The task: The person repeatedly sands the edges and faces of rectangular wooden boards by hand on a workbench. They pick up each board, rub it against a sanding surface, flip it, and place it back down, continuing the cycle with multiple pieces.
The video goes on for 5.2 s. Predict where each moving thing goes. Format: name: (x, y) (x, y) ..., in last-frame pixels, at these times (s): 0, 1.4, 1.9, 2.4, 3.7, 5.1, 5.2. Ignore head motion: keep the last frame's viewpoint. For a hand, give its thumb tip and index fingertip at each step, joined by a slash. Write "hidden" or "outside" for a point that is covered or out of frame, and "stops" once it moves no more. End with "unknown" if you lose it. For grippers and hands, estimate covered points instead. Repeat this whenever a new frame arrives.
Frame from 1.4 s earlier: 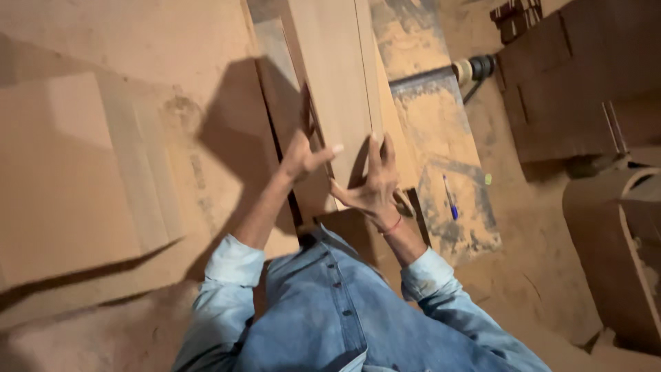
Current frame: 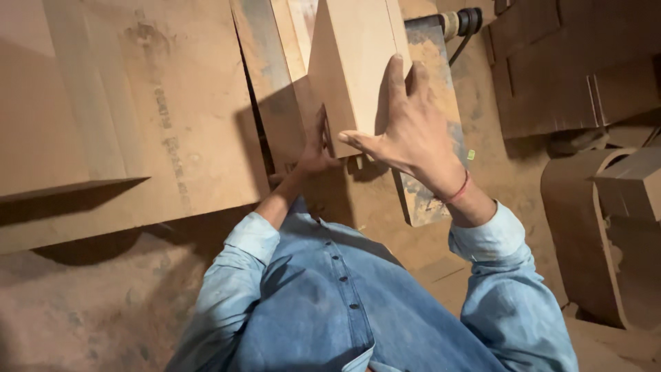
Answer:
stack of rectangular wooden boards: (356, 67) outside outside (365, 83) (231, 143) (238, 147) (237, 148)
left hand: (349, 161)/(323, 104) (321, 42)/outside (333, 52)/outside (348, 152)/(332, 106) (202, 209)/(171, 191) (220, 216)/(197, 209) (220, 216)/(197, 208)

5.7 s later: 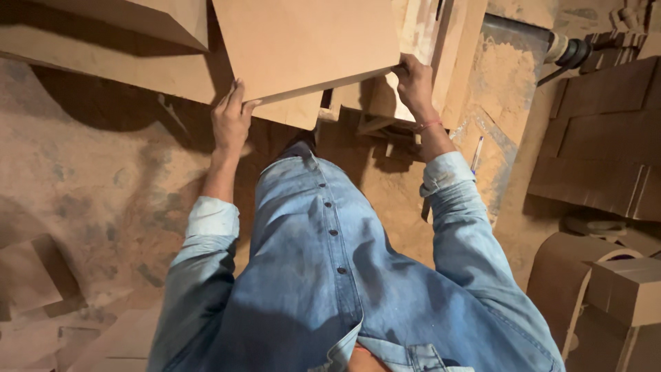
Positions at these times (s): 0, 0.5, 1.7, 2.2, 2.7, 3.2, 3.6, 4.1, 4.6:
stack of rectangular wooden boards: (308, 37) (309, 31) (307, 22) (304, 28) (308, 31) (309, 32) (308, 31) (305, 22) outside
left hand: (256, 101)/(241, 81) (259, 97)/(241, 77) (237, 18)/outside (235, 30)/(221, 12) (242, 47)/(237, 39) (242, 46)/(236, 41) (244, 46)/(232, 29) (248, 68)/(240, 56) (254, 58)/(248, 44)
right hand: (396, 65)/(395, 55) (399, 66)/(400, 51) outside outside outside outside outside outside outside

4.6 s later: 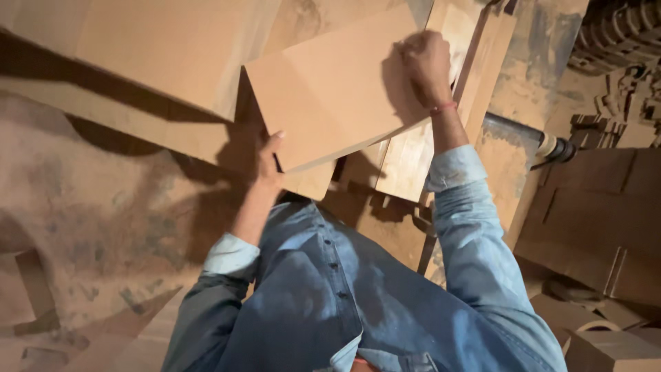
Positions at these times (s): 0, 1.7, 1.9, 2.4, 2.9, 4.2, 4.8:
stack of rectangular wooden boards: (341, 88) outside stops
stack of rectangular wooden boards: (170, 43) (164, 11) (175, 21) (240, 98) (409, 164) (463, 183) (476, 114)
left hand: (283, 134)/(278, 117) (156, 75)/(149, 72) (165, 89)/(169, 82) (229, 183)/(176, 161) (362, 235)/(362, 218) (424, 212)/(421, 180) (445, 137)/(435, 111)
right hand: (399, 40)/(415, 44) outside outside (301, 126)/(327, 88) (436, 210)/(465, 187) (445, 235)/(502, 209) (463, 144)/(520, 115)

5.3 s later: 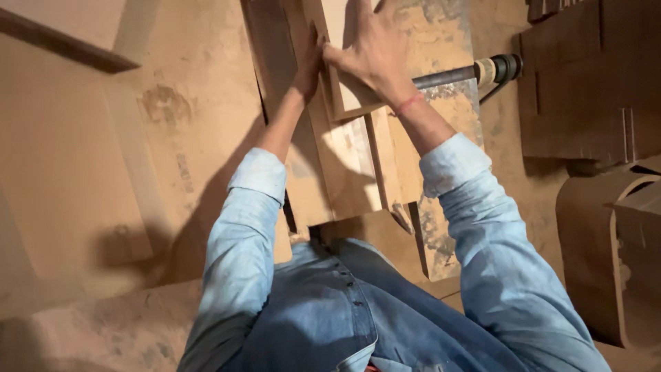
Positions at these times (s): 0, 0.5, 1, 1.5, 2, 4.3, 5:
stack of rectangular wooden boards: (346, 46) (346, 19) (382, 125) (428, 199) (419, 203) (382, 49) (396, 204)
left hand: (321, 44)/(311, 20) outside (348, 201)/(335, 148) (400, 254)/(380, 201) (393, 243)/(373, 190) (318, 29)/(328, 8) (401, 268)/(375, 210)
right hand: (327, 49)/outside outside (349, 212)/(413, 198) (403, 269)/(442, 252) (413, 280)/(467, 216) (372, 127)/(440, 63) (389, 276)/(433, 269)

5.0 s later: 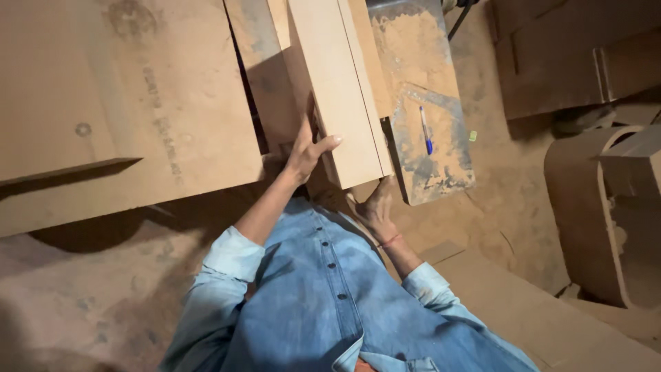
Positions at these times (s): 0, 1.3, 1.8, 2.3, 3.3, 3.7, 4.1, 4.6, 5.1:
stack of rectangular wooden boards: (336, 88) outside outside outside (355, 78) (330, 35) outside outside outside
left hand: (338, 139)/(313, 92) outside outside outside (347, 155)/(316, 101) (346, 136)/(312, 77) (332, 81)/(294, 20) (314, 30)/outside (311, 13)/outside
right hand: (347, 193)/(389, 170) outside outside outside (385, 179)/(416, 141) (331, 127)/(388, 36) (313, 45)/outside outside outside

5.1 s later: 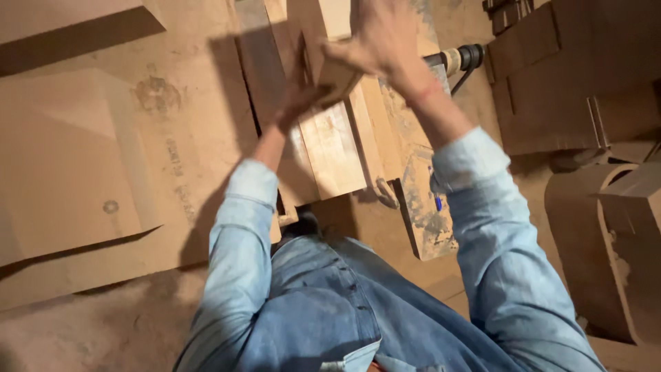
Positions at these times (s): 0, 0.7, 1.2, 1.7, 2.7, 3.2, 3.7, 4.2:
stack of rectangular wooden boards: (330, 43) (248, 350) (231, 264) (176, 96) (86, 75) stops
stack of wooden boards with a ring mark: (67, 160) (67, 160) (67, 160) (67, 160) (67, 160) (45, 192) (110, 292) (233, 275)
left hand: (333, 80)/(308, 26) (217, 243)/(163, 222) (208, 258)/(198, 243) (191, 124)/(191, 116) (171, 158)/(160, 154) (88, 262)/(73, 294) (128, 359)/(136, 345) (261, 353)/(200, 370)
right hand: (325, 41)/outside (249, 292)/(224, 270) (292, 292)/(285, 264) (282, 260)/(280, 239) (204, 216)/(195, 188) (48, 157)/(24, 95) (139, 283)/(113, 235) (284, 275)/(274, 237)

